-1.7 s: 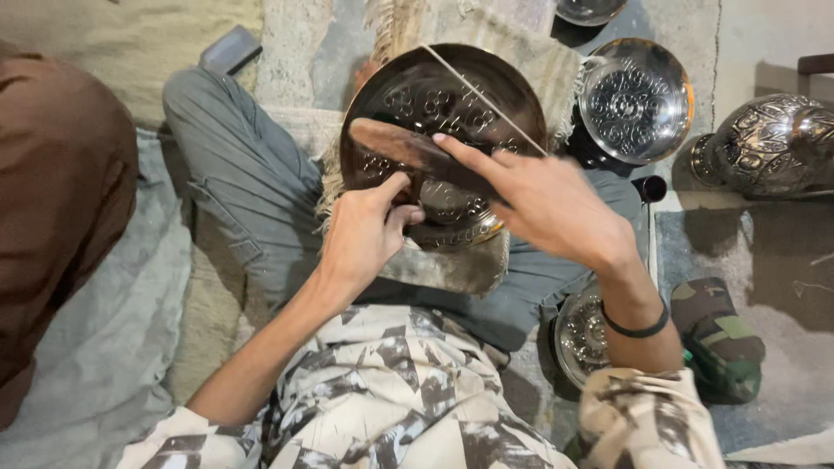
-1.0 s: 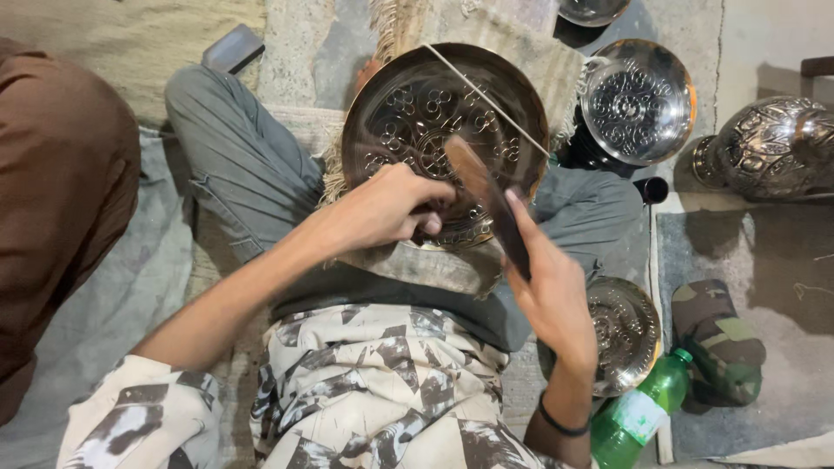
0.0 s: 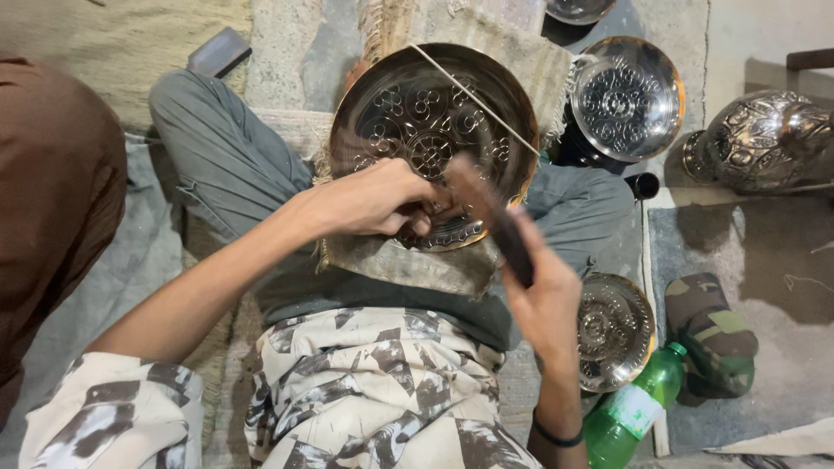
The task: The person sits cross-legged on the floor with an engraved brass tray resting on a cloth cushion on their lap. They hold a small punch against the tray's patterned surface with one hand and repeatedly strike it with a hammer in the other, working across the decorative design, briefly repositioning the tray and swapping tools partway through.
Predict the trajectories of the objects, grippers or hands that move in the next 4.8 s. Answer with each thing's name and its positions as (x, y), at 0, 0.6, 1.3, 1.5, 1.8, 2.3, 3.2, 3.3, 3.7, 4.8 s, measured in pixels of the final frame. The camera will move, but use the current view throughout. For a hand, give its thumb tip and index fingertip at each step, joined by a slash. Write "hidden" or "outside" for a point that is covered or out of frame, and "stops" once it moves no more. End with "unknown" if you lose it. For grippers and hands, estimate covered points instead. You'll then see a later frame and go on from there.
wooden stick mallet: (493, 219) (461, 142) (447, 178) (554, 143) (608, 109) (576, 135) (581, 107) (609, 125) (593, 143) (507, 190)
small metal punch: (440, 208) (399, 192) (375, 202) (363, 189) (424, 195) (428, 187) (329, 51) (320, 115) (451, 201) (463, 218)
white string: (476, 99) (476, 99) (476, 99) (476, 99) (476, 99) (476, 99) (446, 110) stops
left hand: (417, 228)/(435, 211) (396, 203)/(409, 180) (381, 211)/(384, 193) (379, 207)/(375, 188) (425, 217)/(430, 182) (431, 192)/(449, 173) (323, 81)/(340, 43) (343, 121)/(354, 86) (443, 227)/(453, 197) (448, 238)/(470, 213)
right hand: (505, 253)/(533, 210) (499, 183)/(496, 119) (498, 213)/(480, 142) (505, 200)/(546, 183) (530, 160)/(579, 145) (543, 198)/(579, 163) (537, 161)/(579, 125) (549, 175)/(590, 149) (543, 207)/(570, 185) (515, 227)/(541, 197)

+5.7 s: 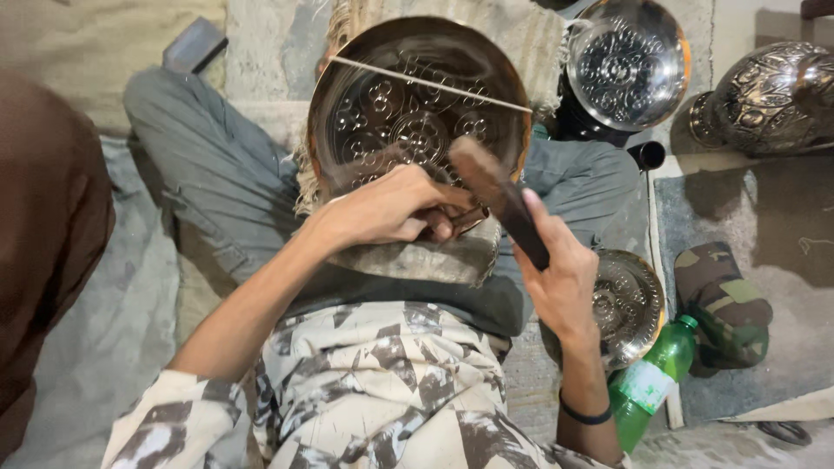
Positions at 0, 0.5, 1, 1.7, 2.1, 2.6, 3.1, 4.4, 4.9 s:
wooden stick mallet: (500, 199) (558, 174) (538, 175) (520, 79) (520, 155) (573, 189) (590, 162) (431, 159) (551, 163)
small metal punch: (465, 212) (458, 196) (451, 193) (421, 181) (445, 193) (459, 211) (459, 197) (382, 196) (434, 180)
left hand: (421, 226)/(471, 207) (437, 214)/(464, 188) (431, 212)/(453, 189) (414, 202)/(427, 176) (436, 211)/(451, 188) (424, 225)/(459, 210) (434, 215)/(462, 189) (395, 201)/(393, 182) (418, 198)/(441, 171)
right hand: (519, 232)/(556, 187) (534, 221)/(577, 173) (519, 209)/(531, 151) (511, 157)/(527, 78) (527, 203)/(568, 129) (513, 238)/(540, 199) (540, 212)/(600, 166) (500, 180)/(442, 113) (515, 230)/(561, 168)

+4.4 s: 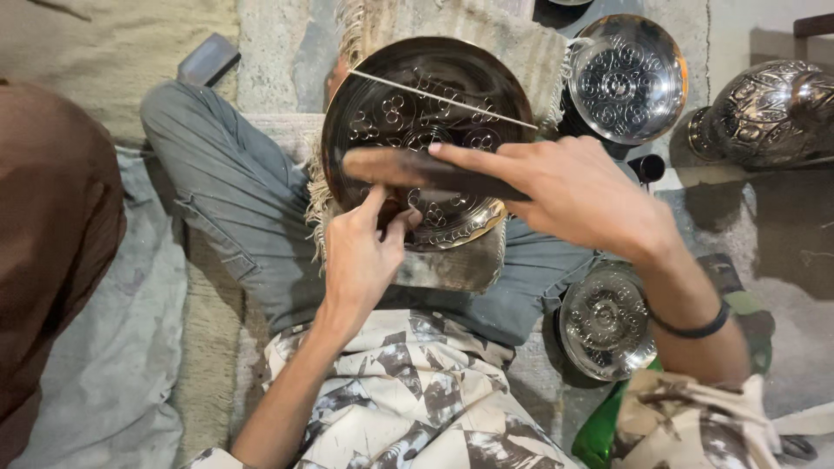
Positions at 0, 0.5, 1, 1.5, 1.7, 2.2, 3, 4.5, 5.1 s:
wooden stick mallet: (437, 173) (552, 177) (523, 169) (519, 205) (567, 169) (571, 213) (521, 193) (494, 202) (535, 187)
small metal punch: (388, 208) (439, 193) (440, 194) (439, 202) (454, 206) (458, 224) (451, 208) (439, 205) (450, 207)
left hand: (401, 213)/(399, 195) (423, 210)/(446, 185) (427, 212)/(441, 184) (433, 222)/(447, 192) (434, 225)/(455, 198) (422, 233)/(459, 217) (423, 222)/(453, 196) (434, 224)/(449, 201) (422, 225)/(455, 203)
right hand: (503, 194)/(448, 130) (518, 242)/(562, 183) (530, 219)/(577, 157) (514, 236)/(536, 167) (525, 244)/(547, 190) (511, 258)/(554, 213) (504, 243)/(523, 183) (509, 243)/(546, 180) (519, 240)/(557, 178)

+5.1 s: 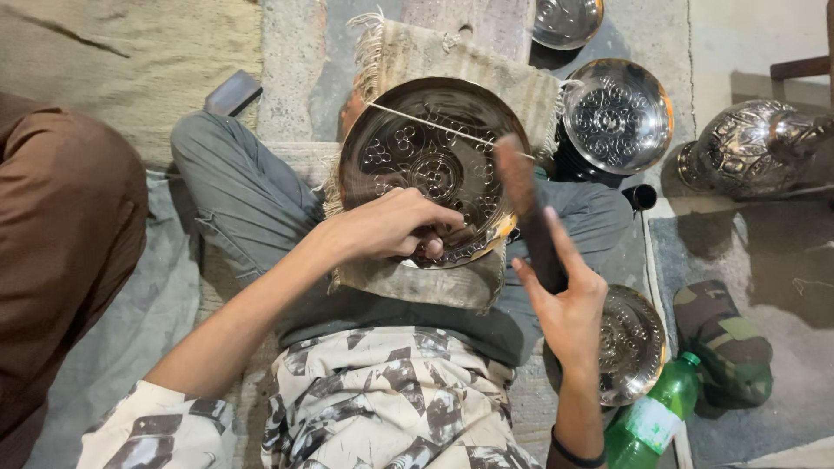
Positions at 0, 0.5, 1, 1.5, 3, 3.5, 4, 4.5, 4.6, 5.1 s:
wooden stick mallet: (530, 214) (563, 205) (484, 224) (457, 196) (552, 181) (550, 147) (593, 205) (601, 172) (542, 186) (532, 199)
small metal punch: (452, 232) (453, 229) (441, 224) (417, 217) (300, 180) (320, 126) (446, 220) (448, 219) (445, 218) (450, 224)
left hand: (426, 247)/(457, 228) (421, 241)/(451, 222) (422, 238)/(445, 217) (414, 231)/(424, 209) (324, 190)/(311, 179) (331, 151)/(331, 124) (439, 238)/(452, 212) (439, 238)/(453, 209) (437, 238)/(451, 211) (439, 245)/(455, 216)
right hand: (517, 263)/(550, 206) (517, 259)/(572, 208) (505, 258)/(522, 196) (500, 237)/(490, 192) (506, 230)/(537, 215) (520, 200)/(553, 169) (543, 246)/(565, 227) (535, 228)/(586, 181) (531, 237)/(578, 183) (521, 252)/(553, 195)

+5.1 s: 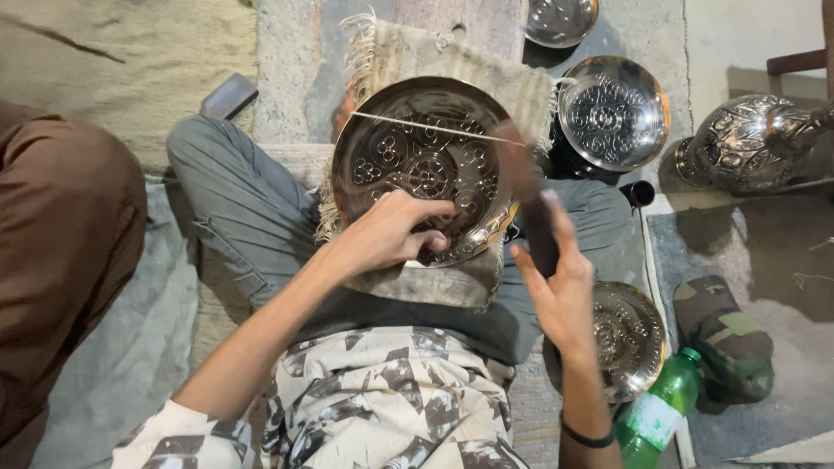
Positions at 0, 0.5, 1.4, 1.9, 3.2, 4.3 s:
wooden stick mallet: (528, 198) (528, 223) (504, 215) (480, 158) (519, 217) (509, 219)
small metal punch: (447, 224) (458, 236) (451, 232) (419, 216) (448, 237) (446, 231)
left hand: (437, 245)/(452, 216) (431, 249)/(461, 231) (427, 248)/(452, 231) (416, 229)/(428, 206) (430, 251)/(453, 230) (405, 245)/(454, 226)
right hand: (517, 251)/(549, 194) (506, 268)/(531, 215) (506, 258)/(545, 205) (500, 210)/(507, 142) (499, 274)/(522, 216) (502, 263)/(546, 208)

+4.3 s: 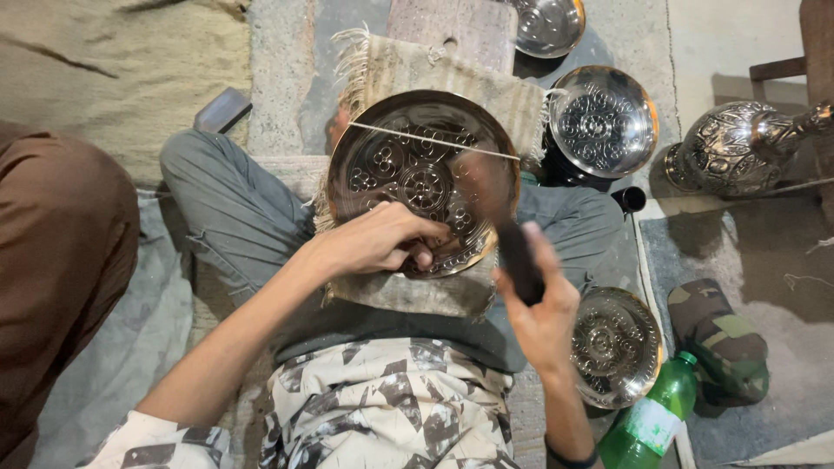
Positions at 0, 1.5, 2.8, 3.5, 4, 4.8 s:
wooden stick mallet: (502, 228) (503, 181) (561, 197) (540, 224) (556, 212) (456, 202)
small metal punch: (440, 241) (360, 221) (457, 233) (458, 238) (453, 237) (407, 231)
left hand: (400, 255)/(448, 236) (383, 227)/(376, 211) (439, 252)/(460, 223) (437, 256)/(465, 228) (430, 251)/(457, 227) (414, 243)/(421, 221)
right hand: (496, 271)/(538, 216) (504, 234)/(522, 200) (538, 226)/(575, 178) (522, 263)/(554, 218) (534, 236)/(589, 187) (516, 230)/(467, 180)

